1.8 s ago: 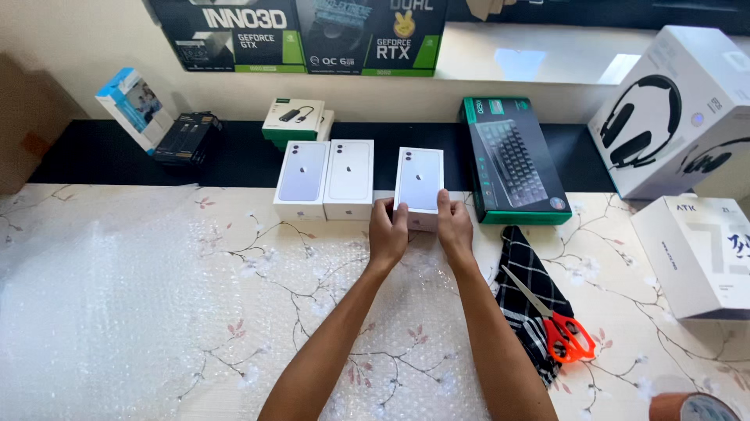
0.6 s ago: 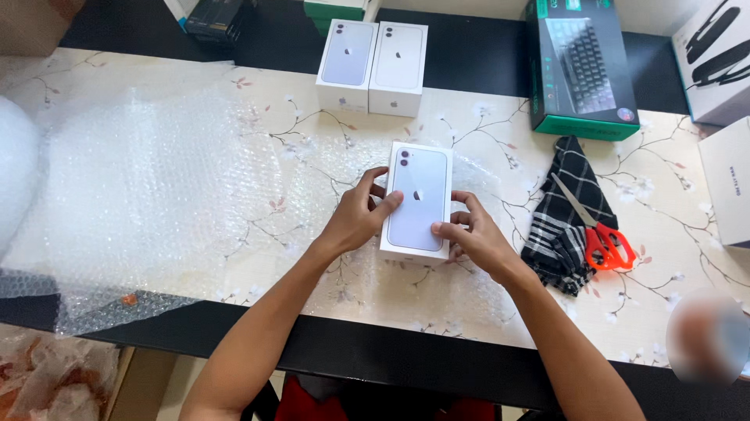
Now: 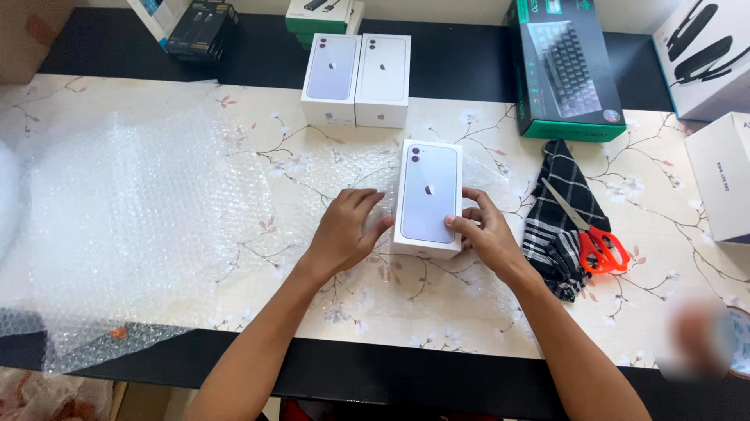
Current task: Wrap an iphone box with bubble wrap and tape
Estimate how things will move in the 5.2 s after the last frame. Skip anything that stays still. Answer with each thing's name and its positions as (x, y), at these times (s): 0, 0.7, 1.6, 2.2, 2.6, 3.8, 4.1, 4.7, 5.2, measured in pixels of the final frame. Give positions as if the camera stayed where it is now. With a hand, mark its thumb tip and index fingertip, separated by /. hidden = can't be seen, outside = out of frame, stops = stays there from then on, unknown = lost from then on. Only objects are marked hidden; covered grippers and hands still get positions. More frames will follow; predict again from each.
purple iPhone box: (429, 198) (425, 206) (433, 211) (433, 211) (437, 214) (385, 189) (387, 196) (383, 197) (399, 202)
small bubble wrap sheet: (393, 251) (393, 251) (410, 221) (388, 241) stops
left hand: (391, 219)/(384, 195) (381, 209)/(382, 189) (399, 231)/(397, 193) (403, 238)/(404, 194) (400, 238)/(402, 202) (357, 223)/(334, 161) (351, 240)/(338, 166) (344, 240)/(334, 164) (357, 214)/(346, 158)
right hand: (448, 217)/(459, 191) (447, 217)/(456, 201) (464, 163)/(486, 160) (478, 163)/(482, 144) (460, 172)/(463, 220) (400, 214)/(386, 197) (412, 237)/(426, 165) (418, 234)/(432, 161) (415, 251)/(459, 193)

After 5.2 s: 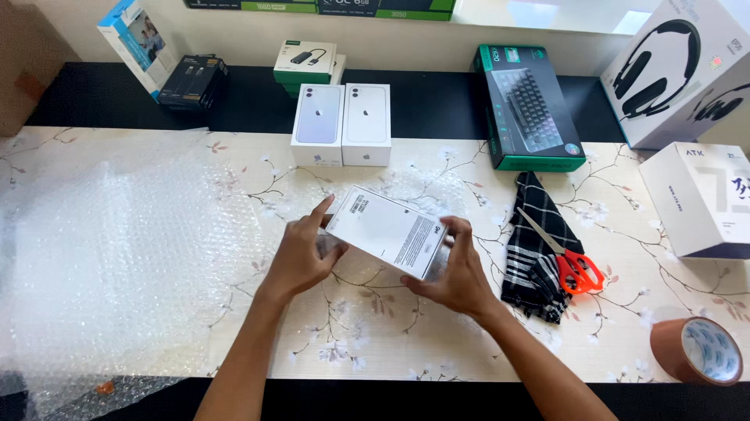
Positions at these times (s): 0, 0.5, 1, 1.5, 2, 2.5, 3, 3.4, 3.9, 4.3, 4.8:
purple iPhone box: (386, 235) (406, 234) (384, 239) (391, 241) (391, 241) (387, 237) (386, 235) (379, 250) (390, 254) (387, 254) (392, 259)
small bubble wrap sheet: (373, 277) (373, 277) (373, 277) (387, 293) (383, 297) (385, 266) (393, 253) (384, 248) (393, 251) (390, 251) (396, 258)
left hand: (346, 249)/(333, 196) (370, 252)/(359, 232) (350, 249)/(356, 239) (311, 247)/(287, 243) (334, 228)/(327, 197) (374, 252)/(387, 239) (346, 223)/(313, 183) (325, 258)/(327, 252) (361, 244)/(356, 213) (354, 255)/(346, 241) (364, 251)/(363, 245)
right hand: (403, 281)/(441, 224) (433, 247)/(444, 249) (402, 265)/(419, 251) (465, 245)/(484, 239) (421, 238)/(446, 189) (374, 271)/(393, 235) (407, 262)/(400, 208) (420, 290)/(391, 223) (420, 253)/(399, 216) (426, 273)/(424, 254) (434, 249)/(425, 237)

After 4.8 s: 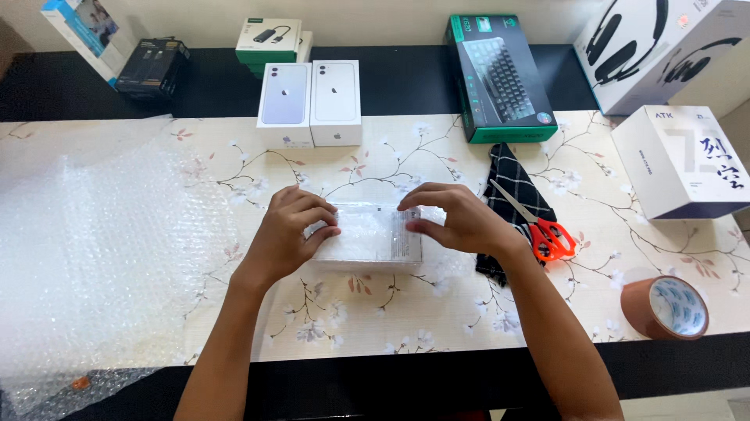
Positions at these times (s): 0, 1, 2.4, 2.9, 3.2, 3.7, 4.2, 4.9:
purple iPhone box: (368, 237) (369, 236) (366, 231) (366, 226) (365, 223) (365, 227) (365, 223) (364, 218)
small bubble wrap sheet: (368, 234) (370, 232) (370, 225) (368, 219) (368, 215) (367, 217) (364, 212) (364, 208)
left hand: (338, 230)/(337, 225) (355, 226)/(352, 221) (368, 213)/(354, 195) (352, 230)/(353, 197) (352, 224)/(350, 214) (362, 240)/(355, 219) (383, 244)/(380, 220) (386, 241)/(381, 213)
right hand: (406, 224)/(397, 212) (399, 225)/(394, 221) (357, 262)/(358, 252) (396, 233)/(385, 200) (392, 222)/(386, 207) (383, 243)/(387, 221) (392, 252)/(389, 225) (396, 243)/(386, 220)

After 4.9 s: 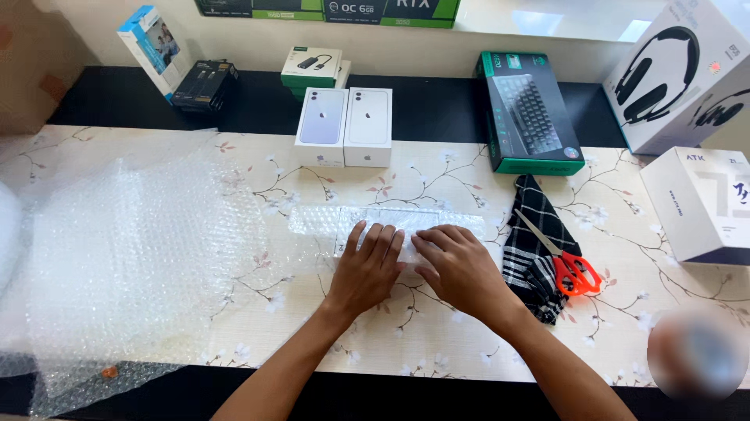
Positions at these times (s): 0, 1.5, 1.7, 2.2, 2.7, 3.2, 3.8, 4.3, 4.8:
brown packing tape roll: (696, 355) (696, 355) (696, 355) (702, 350) (512, 273) (381, 239) (388, 245) (420, 232) (497, 243)
orange-handled scissors: (562, 258) (548, 245) (581, 269) stops
left hand: (408, 262)/(405, 235) (617, 344)/(620, 327) (678, 351)/(694, 336) (648, 354)/(667, 334) (507, 321)/(510, 232) (385, 283)/(363, 209) (385, 282)/(374, 208) (426, 217)/(430, 217) (505, 216)/(515, 215)
right hand: (418, 265)/(410, 242) (529, 242)/(545, 227) (581, 271)/(596, 259) (688, 355)/(700, 353) (540, 315)/(578, 265) (406, 253)/(400, 247) (408, 243)/(400, 248) (436, 215)/(431, 218) (525, 218)/(517, 221)

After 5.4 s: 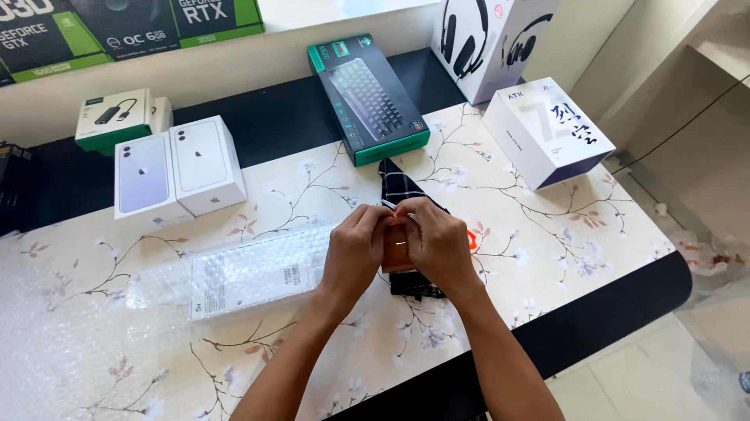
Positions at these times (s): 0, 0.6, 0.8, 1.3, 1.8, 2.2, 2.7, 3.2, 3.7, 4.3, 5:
brown packing tape roll: (397, 246) (388, 253) (387, 256) (393, 262) (395, 265) (398, 265) (399, 267) (387, 258) (400, 252) (423, 220) (431, 222)
orange-handled scissors: (471, 240) (433, 232) (436, 234) (475, 237) (464, 252) (454, 247) (459, 245) (459, 237) (425, 248) (425, 212) (427, 218)
small strip of brown tape: hidden hidden hidden hidden hidden hidden hidden (380, 198) (330, 186) (328, 203) (285, 265)
left hand: (388, 220)/(396, 216) (379, 224)/(389, 221) (381, 236)/(388, 227) (389, 257)/(394, 235) (394, 273)/(402, 240) (393, 275)/(404, 242) (392, 276)/(404, 239) (399, 291)/(380, 195) (410, 273)/(323, 187) (329, 258)/(321, 203) (231, 308)/(286, 261)
right hand: (402, 214)/(398, 218) (442, 232)/(440, 224) (444, 249)/(442, 232) (490, 257)/(485, 237) (497, 283)/(477, 246) (483, 273)/(459, 239) (484, 261)/(466, 242) (456, 265)/(456, 242) (438, 284)/(425, 253) (405, 237)/(430, 218) (302, 278)/(286, 288)

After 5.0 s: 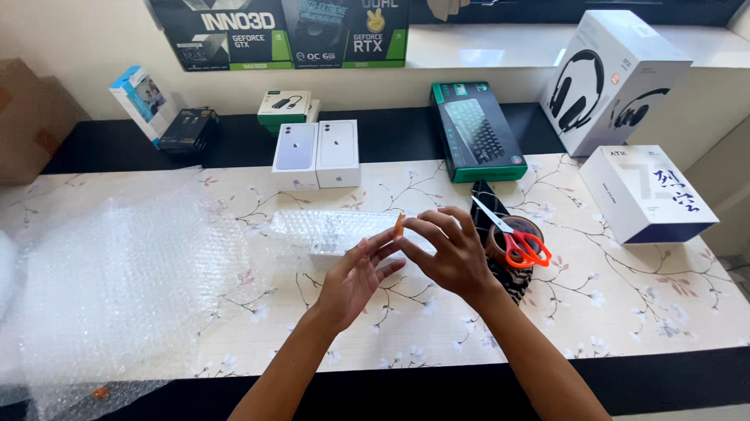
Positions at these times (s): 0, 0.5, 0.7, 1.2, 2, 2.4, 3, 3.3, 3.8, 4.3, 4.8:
purple iPhone box: (346, 237) (346, 237) (361, 239) (361, 237) (369, 235) (365, 234) (358, 239) stops
small bubble wrap sheet: (340, 232) (340, 232) (357, 231) (359, 225) (371, 226) (366, 227) (353, 229) stops
small strip of brown tape: (400, 223) (392, 190) (382, 204) (390, 221) hidden hidden (402, 220) (397, 218) (394, 227) (395, 231) (394, 233)
left hand: (360, 237)/(398, 224) (366, 253)/(369, 217) (364, 244)/(365, 220) (362, 240)/(368, 227) (363, 240)/(371, 231) (360, 240)/(370, 232) (370, 239)/(373, 233) stops
right hand: (405, 241)/(396, 241) (394, 184)/(395, 188) (383, 201)/(384, 201) (400, 224)/(388, 211) (373, 270)/(375, 241) (372, 268)/(378, 234) (403, 219)/(403, 218) (402, 217)/(398, 217) (397, 225)/(394, 227) (397, 234)/(392, 232) (392, 248)/(391, 238)

